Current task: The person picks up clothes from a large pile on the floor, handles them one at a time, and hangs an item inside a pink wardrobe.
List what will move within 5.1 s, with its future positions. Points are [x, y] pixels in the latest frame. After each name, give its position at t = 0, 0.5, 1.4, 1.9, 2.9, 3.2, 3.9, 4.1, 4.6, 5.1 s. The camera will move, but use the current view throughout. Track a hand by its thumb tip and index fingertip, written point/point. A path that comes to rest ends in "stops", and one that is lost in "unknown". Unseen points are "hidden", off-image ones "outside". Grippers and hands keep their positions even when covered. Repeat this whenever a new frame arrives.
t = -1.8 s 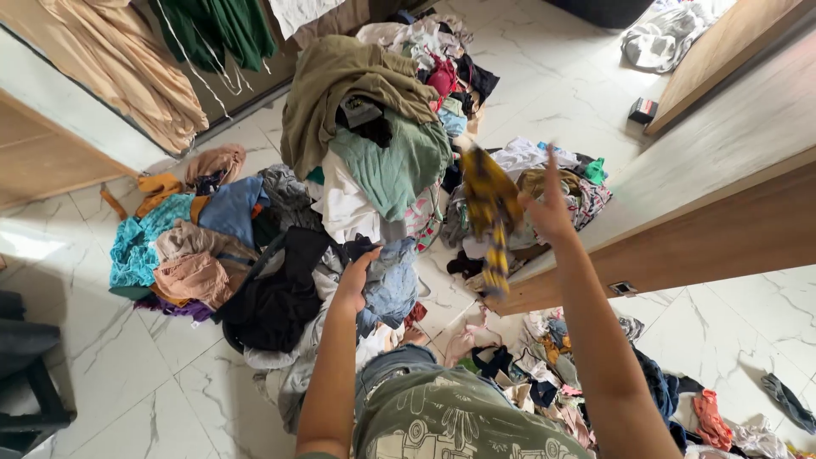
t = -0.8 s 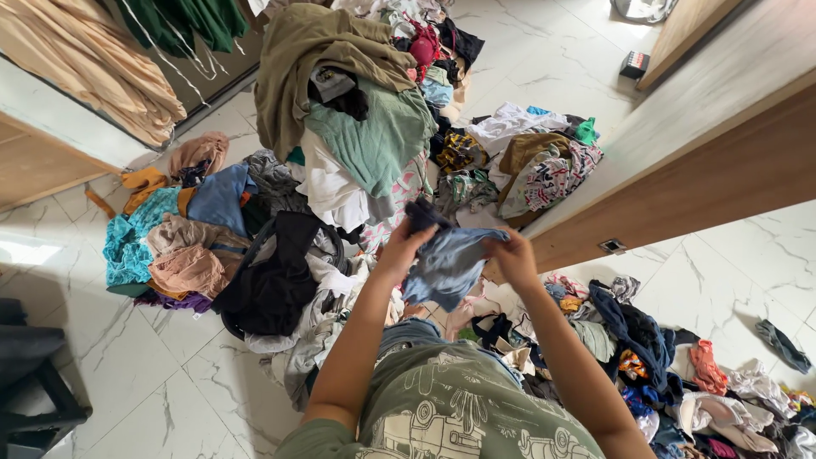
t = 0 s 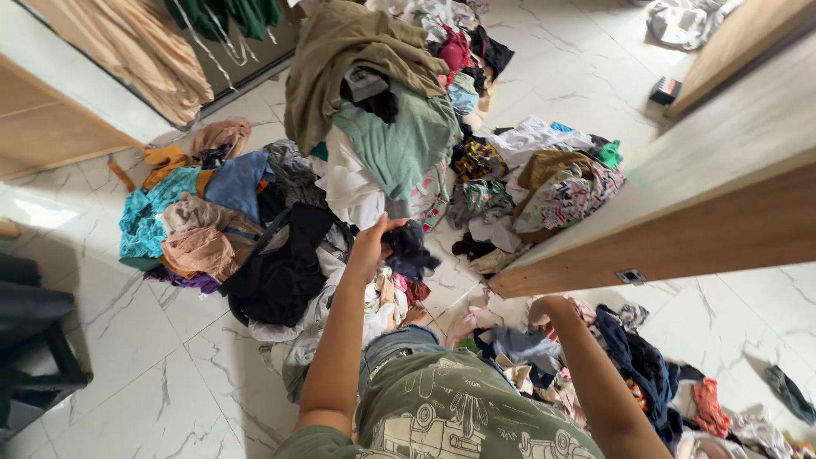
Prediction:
light blue garment: [525, 347] [506, 109] [467, 85] hidden hidden hidden hidden hidden hidden hidden
small navy dotted garment: [409, 250] [396, 245] [512, 353] [460, 43] hidden hidden hidden hidden hidden hidden
beige tote bag with navy straps: [515, 357] [515, 357] [515, 357] [515, 357] [515, 357] [515, 357] [486, 367] [486, 373] [492, 395] outside
pale mint green garment: hidden hidden hidden hidden hidden hidden [510, 357] [514, 365] [549, 375] [581, 373]
pastel multicolored garment: hidden hidden hidden hidden hidden hidden [535, 390] [539, 402] [581, 445] outside
grey garment: hidden hidden hidden hidden [540, 415] [540, 415] [540, 415] [539, 424] outside outside
left hand: [384, 218]/[403, 224] [402, 240]/[401, 211] [384, 229]/[389, 215] [397, 222]/[404, 211] [511, 371]/[514, 371] [493, 344]/[495, 342] [465, 315]/[469, 315] [470, 324]/[475, 325] [526, 345]/[534, 347] [597, 359]/[633, 343]
right hand: [530, 323]/[537, 326] [525, 147]/[545, 121] [500, 324]/[502, 325] [522, 205]/[541, 165] [507, 436]/outside [523, 395]/[530, 423] [518, 384]/[525, 393] [516, 396]/[518, 402] [549, 446]/[547, 440] outside

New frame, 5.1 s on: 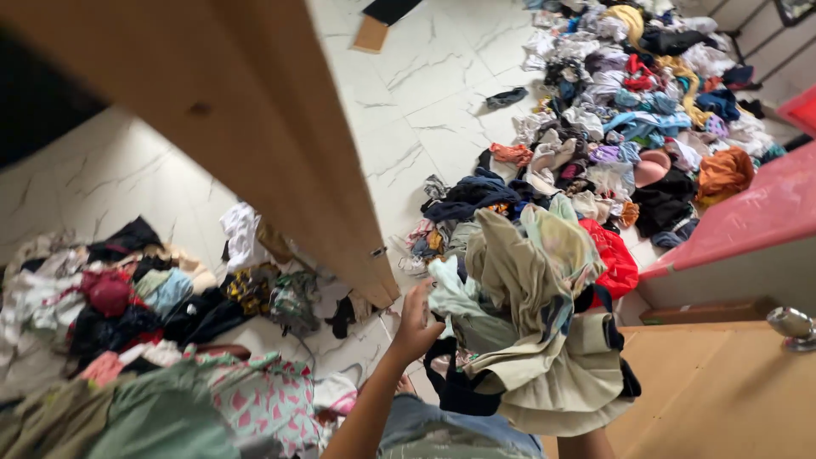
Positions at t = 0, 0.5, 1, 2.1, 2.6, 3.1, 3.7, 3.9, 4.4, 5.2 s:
beige tote bag with navy straps: [555, 370] [530, 331] [509, 308] [502, 399] [484, 392] [480, 383] [467, 388] [461, 389] [449, 386] [342, 438]
pale mint green garment: [462, 303] [408, 327] [259, 343] [283, 177] stops
pastel multicolored garment: [564, 249] [539, 212] [535, 203] [449, 325] [286, 348] [302, 326] [324, 340] [30, 393] stops
grey garment: [556, 273] [565, 239] [575, 195] [478, 235] [460, 270] [473, 286] [450, 286] [444, 289] [451, 292] [362, 320]
left hand: [442, 322]/[433, 284] [347, 313]/[354, 304] [210, 324]/[233, 316] [442, 336]/[447, 318] [213, 355]/[213, 350] [229, 330]/[237, 319] [274, 337]/[257, 320] [379, 353]/[378, 347] [302, 424]/[305, 417] [235, 452]/[237, 440]
right hand: [549, 320]/[540, 313] [553, 279]/[546, 275] [540, 260]/[539, 256] [505, 330]/[507, 318] [504, 338]/[503, 327] [506, 332]/[505, 319] [487, 332]/[485, 322] [483, 333]/[481, 323] [485, 334]/[482, 323] [396, 366]/[387, 359]

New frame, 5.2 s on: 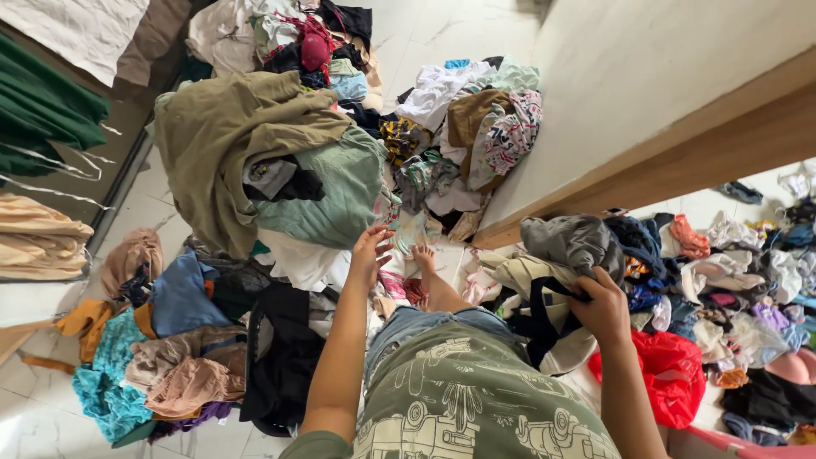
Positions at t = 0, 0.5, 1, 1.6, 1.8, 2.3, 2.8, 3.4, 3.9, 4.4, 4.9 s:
beige tote bag with navy straps: [542, 303] [518, 288] [524, 297] [551, 321] [582, 335] [600, 342] [566, 324] [520, 310] [543, 293] [624, 291] [574, 268]
grey garment: [571, 242] [523, 223] [539, 240] [572, 251] [614, 272] [648, 283] [579, 250] [538, 221] [505, 106] [538, 120] [538, 120]
left hand: [380, 235]/[384, 229] [358, 258]/[361, 252] [379, 266]/[382, 260] [458, 256]/[450, 238] [574, 280]/[578, 238] [600, 275]/[601, 236] [553, 192]/[537, 197] [502, 148]/[484, 166] [455, 60]/[449, 62] [574, 237]/[542, 225] [546, 232]/[538, 243]
right hand: [571, 296]/[574, 286] [546, 278]/[546, 265] [553, 290]/[554, 278] [584, 317]/[584, 301] [610, 339]/[610, 321] [631, 350]/[638, 333] [607, 326]/[613, 309] [556, 316]/[555, 277] [568, 326]/[573, 302] [638, 321]/[648, 306] [610, 292]/[610, 278]

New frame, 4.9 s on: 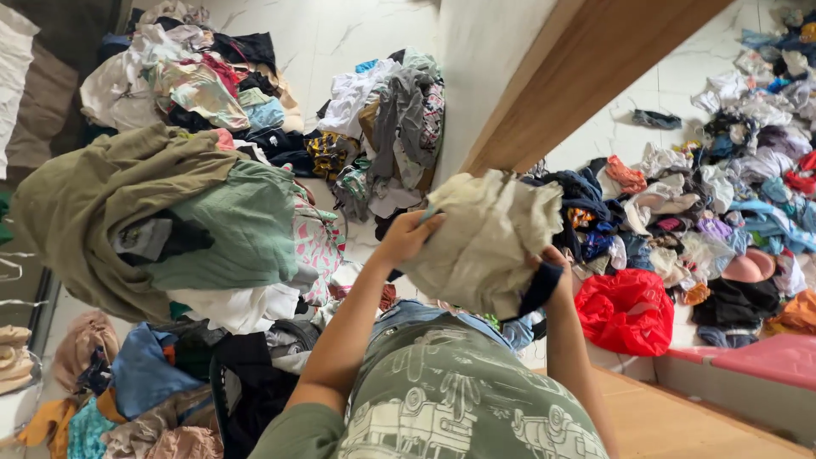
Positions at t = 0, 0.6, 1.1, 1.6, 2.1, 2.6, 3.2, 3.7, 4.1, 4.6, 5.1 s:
beige tote bag with navy straps: [487, 245] [574, 294] [751, 313] outside outside hidden hidden hidden hidden hidden hidden
wooden door with silver knob: [689, 425] [689, 425] [689, 425] [689, 425] [689, 425] outside outside outside outside outside outside
left hand: [441, 221]/[441, 232] [608, 298]/[599, 296] [702, 292]/[679, 283] outside outside unknown
right hand: [532, 257]/[530, 244] [567, 316]/[604, 294] [775, 344]/[771, 342] outside outside outside outside outside outside outside outside

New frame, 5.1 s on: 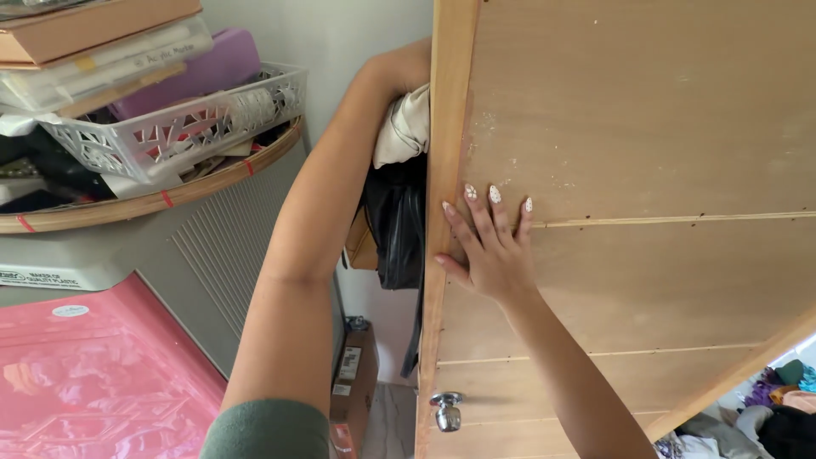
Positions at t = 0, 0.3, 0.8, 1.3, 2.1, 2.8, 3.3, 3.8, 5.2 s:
wooden door with silver knob: [618, 229] [620, 225] [605, 232] [591, 242] [489, 294] stops
left hand: [468, 73]/[479, 48] [453, 41]/[472, 39] unknown
right hand: [436, 253]/[448, 204] [436, 240]/[446, 195] [442, 231]/[453, 188] [445, 231]/[456, 189] outside outside outside outside outside

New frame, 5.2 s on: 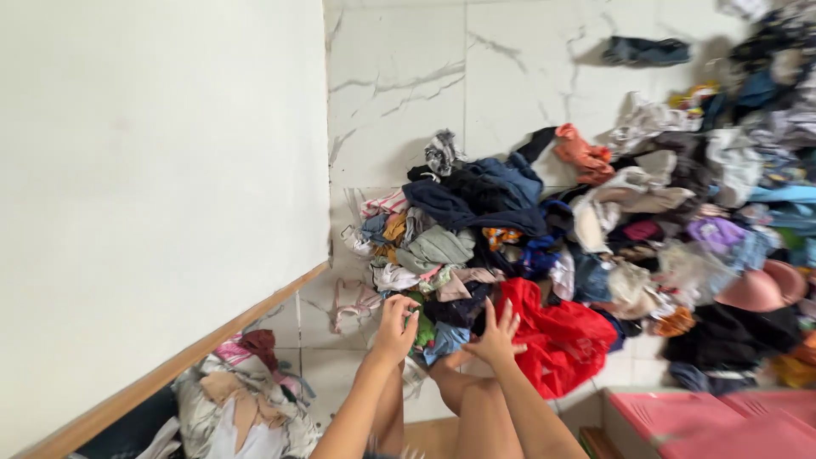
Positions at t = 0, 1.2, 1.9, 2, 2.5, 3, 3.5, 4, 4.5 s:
large black garment: [465, 208] [464, 197] [471, 381] [468, 441] outside outside outside outside outside
bunch of sage green and navy clothes: [437, 249] [444, 332] [459, 416] outside outside outside outside outside outside
left hand: [414, 316]/[413, 305] [425, 319]/[426, 317] [427, 431]/[431, 426] outside outside outside outside outside outside
right hand: [460, 344]/[486, 297] [471, 220]/[481, 213] [527, 416]/[532, 417] [550, 442]/[565, 458] outside outside outside outside outside

